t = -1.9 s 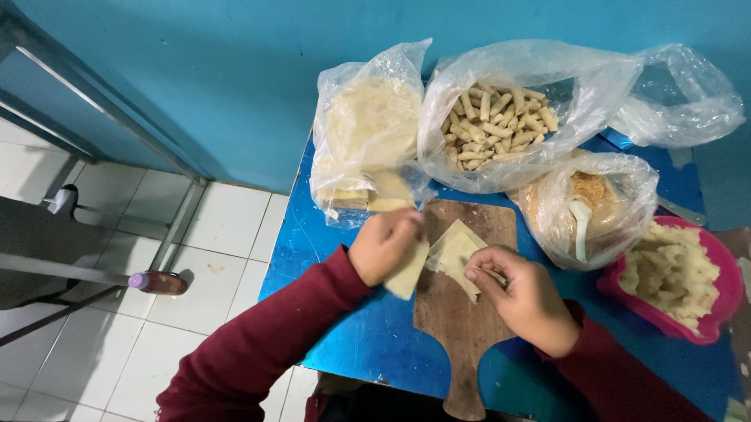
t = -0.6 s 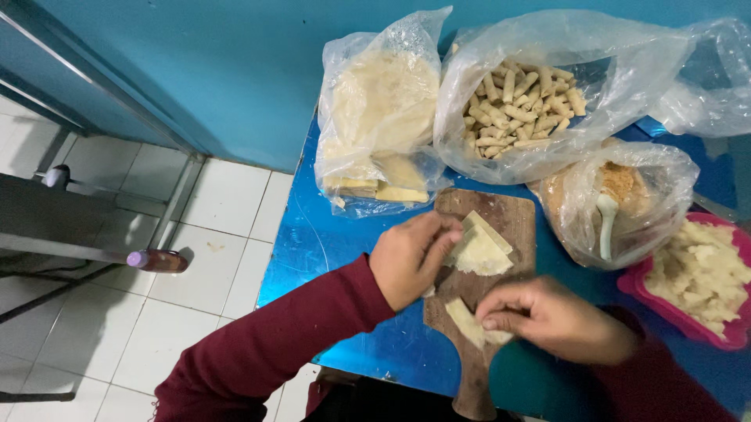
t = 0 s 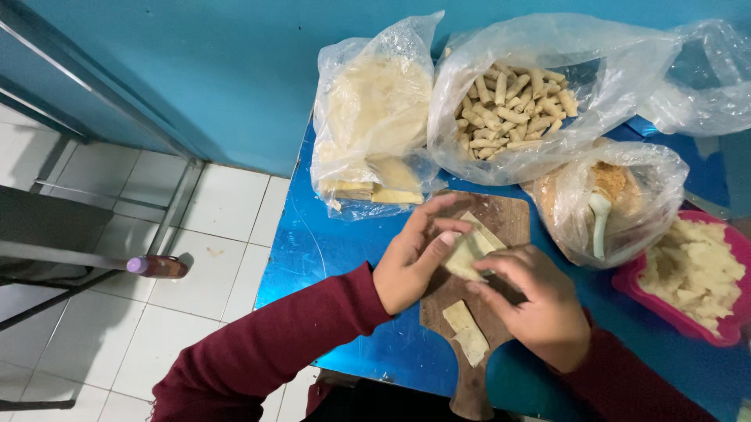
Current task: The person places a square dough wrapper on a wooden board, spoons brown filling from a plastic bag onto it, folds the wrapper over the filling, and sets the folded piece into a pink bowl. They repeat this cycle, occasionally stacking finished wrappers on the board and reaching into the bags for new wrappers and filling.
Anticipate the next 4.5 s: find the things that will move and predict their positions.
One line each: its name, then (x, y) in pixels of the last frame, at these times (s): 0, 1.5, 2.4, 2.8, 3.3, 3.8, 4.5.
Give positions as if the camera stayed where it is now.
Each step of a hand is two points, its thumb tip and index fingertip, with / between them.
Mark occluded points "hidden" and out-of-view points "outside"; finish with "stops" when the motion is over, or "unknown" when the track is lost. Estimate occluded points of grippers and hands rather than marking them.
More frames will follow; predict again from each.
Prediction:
torn dough wrapper: (467, 332) (467, 332) (467, 332) (467, 332) (467, 332) (467, 332) (469, 382)
thin dough wrapper: (467, 258) (470, 254) (463, 260) (457, 271) (477, 278) (472, 282) (470, 298)
left hand: (452, 239)/(456, 197) (437, 246)/(440, 234) (438, 260)/(434, 252) (452, 250)/(456, 238) (455, 269)/(469, 254) (453, 283)/(461, 247) (463, 378)/(463, 367)
right hand: (471, 286)/(478, 261) (483, 279)/(485, 272) (470, 292)/(466, 274) (471, 290)/(475, 246) (491, 270)/(494, 229) (481, 280)/(486, 236) (484, 283)/(495, 241)

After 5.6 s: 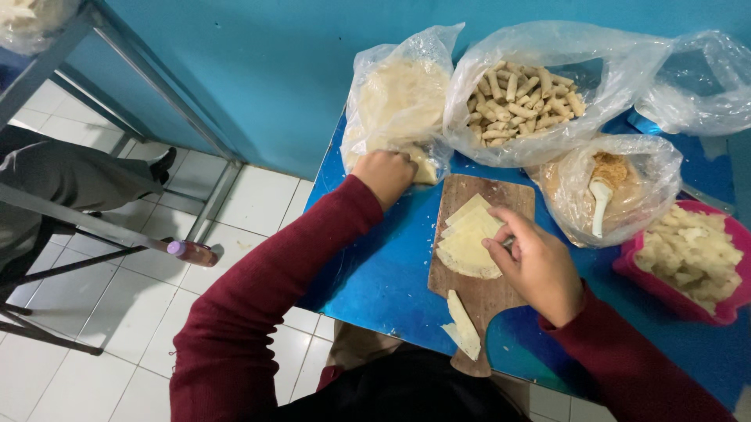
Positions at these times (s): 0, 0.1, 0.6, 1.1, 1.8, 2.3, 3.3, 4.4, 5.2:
stack of dough wrappers: (420, 168) (423, 165) (479, 203) (484, 204) (478, 206) (478, 211) (449, 270) (412, 234) (426, 244)
thin dough wrapper: hidden hidden hidden hidden hidden (492, 225) (496, 217) (461, 236) (465, 239)
thin dough wrapper: hidden hidden hidden hidden hidden hidden hidden (425, 192) (446, 197)
left hand: (404, 173)/(403, 173) (409, 169)/(409, 164) (452, 203)/(461, 207) (479, 229)/(481, 218) (475, 233)/(474, 225) (472, 235)/(474, 224) (479, 238)/(481, 240) (406, 165)/(430, 186) (426, 185)/(429, 222)
right hand: (486, 244)/(492, 212) (485, 244)/(491, 212) (492, 239)/(504, 223) (497, 234)/(506, 214) (491, 240)/(496, 224) (509, 233)/(503, 233) (515, 217)/(531, 200) (486, 250)/(483, 236) (472, 286)/(462, 267)

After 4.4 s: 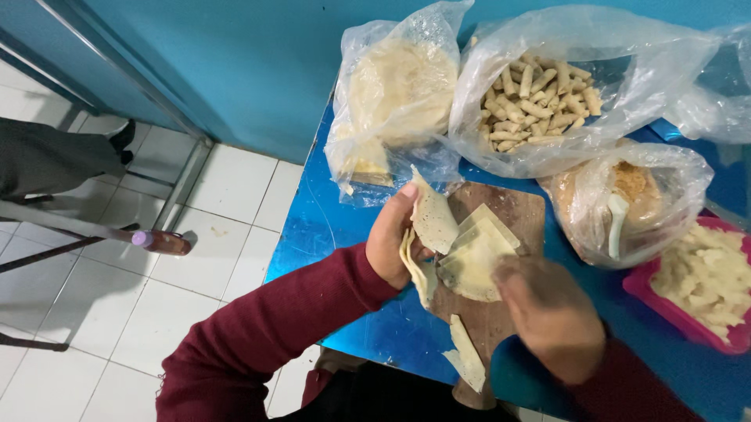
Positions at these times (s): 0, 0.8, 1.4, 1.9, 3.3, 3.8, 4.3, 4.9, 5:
stack of dough wrappers: (418, 267) (435, 280) (452, 335) (422, 358) (420, 205) (410, 202) stops
torn dough wrapper: (466, 354) (466, 354) (466, 354) (466, 354) (464, 362) (475, 387) (472, 370) (485, 314) (486, 311)
thin dough wrapper: (433, 216) (457, 221) (498, 290) (483, 297) (474, 308) (474, 308) (474, 308) hidden hidden
left hand: (410, 183)/(439, 208) (434, 206)/(436, 250) (490, 301)/(480, 300) (466, 316)/(446, 321) (421, 195)/(404, 187) outside/(469, 371) (461, 378)/(468, 348) (470, 321)/(479, 301) (469, 317)/(480, 296)
right hand: (504, 287)/(501, 272) (486, 328)/(474, 304) (511, 285)/(504, 261) (487, 296)/(493, 259) (466, 393)/(485, 367) (503, 379)/(486, 385) (488, 387)/(486, 373) (499, 329)/(506, 316) (497, 322)/(509, 302)

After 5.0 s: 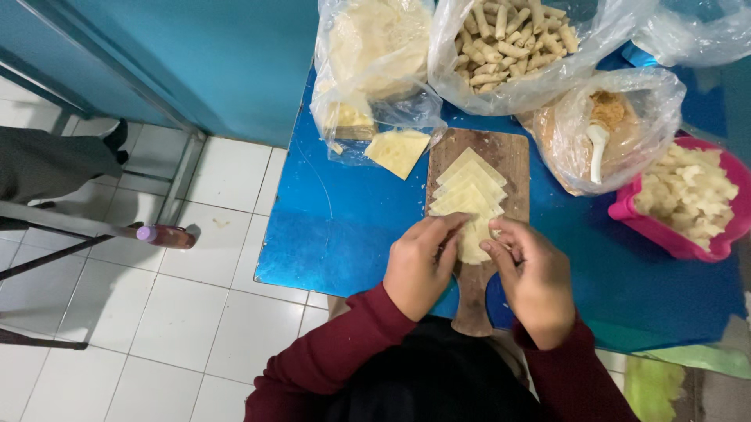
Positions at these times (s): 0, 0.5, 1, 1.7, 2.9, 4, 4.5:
left hand: (457, 238)/(465, 216) (456, 238)/(458, 211) (457, 240)/(455, 215) (461, 276)/(451, 244) (490, 369)/(499, 323) (481, 362)/(494, 319) (481, 365)/(494, 321)
right hand: (485, 244)/(495, 225) (485, 238)/(496, 216) (490, 241)/(491, 222) (667, 264)/(709, 238) (650, 248)/(674, 229) (652, 248)/(675, 233) (646, 244)/(658, 225)

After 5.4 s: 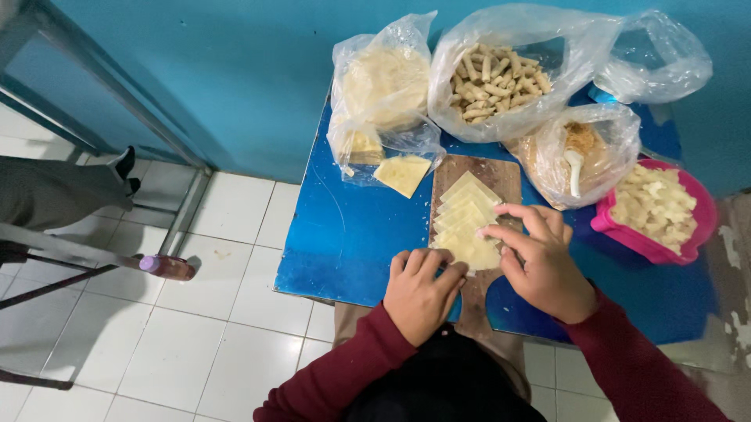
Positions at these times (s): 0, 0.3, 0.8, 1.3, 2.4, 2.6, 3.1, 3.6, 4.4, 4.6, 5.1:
left hand: (462, 281)/(465, 267) (452, 267)/(455, 241) (454, 255)/(448, 215) stops
right hand: (505, 252)/(483, 233) (512, 249)/(478, 234) (508, 253)/(481, 241) (508, 252)/(466, 239) (508, 199)/(485, 183) (484, 197)/(474, 197) (485, 188)/(479, 184) (498, 200)/(460, 188) (505, 193)/(468, 178) (515, 175)/(488, 155) (623, 244)/(639, 216)

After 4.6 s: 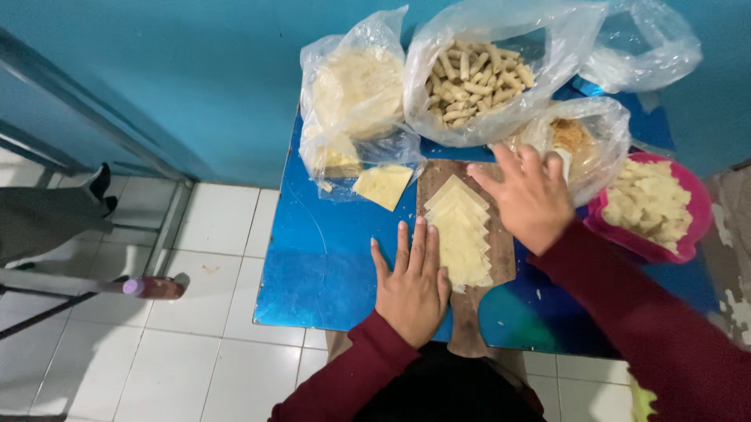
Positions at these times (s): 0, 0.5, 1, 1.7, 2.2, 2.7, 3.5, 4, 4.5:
right hand: (501, 184)/(470, 164) (619, 248)/(634, 218) (619, 241)/(625, 230) (509, 234)/(467, 212) (493, 213)/(455, 202) (487, 188)/(448, 173) (505, 193)/(471, 170) (512, 232)/(468, 213) (516, 223)/(479, 199)

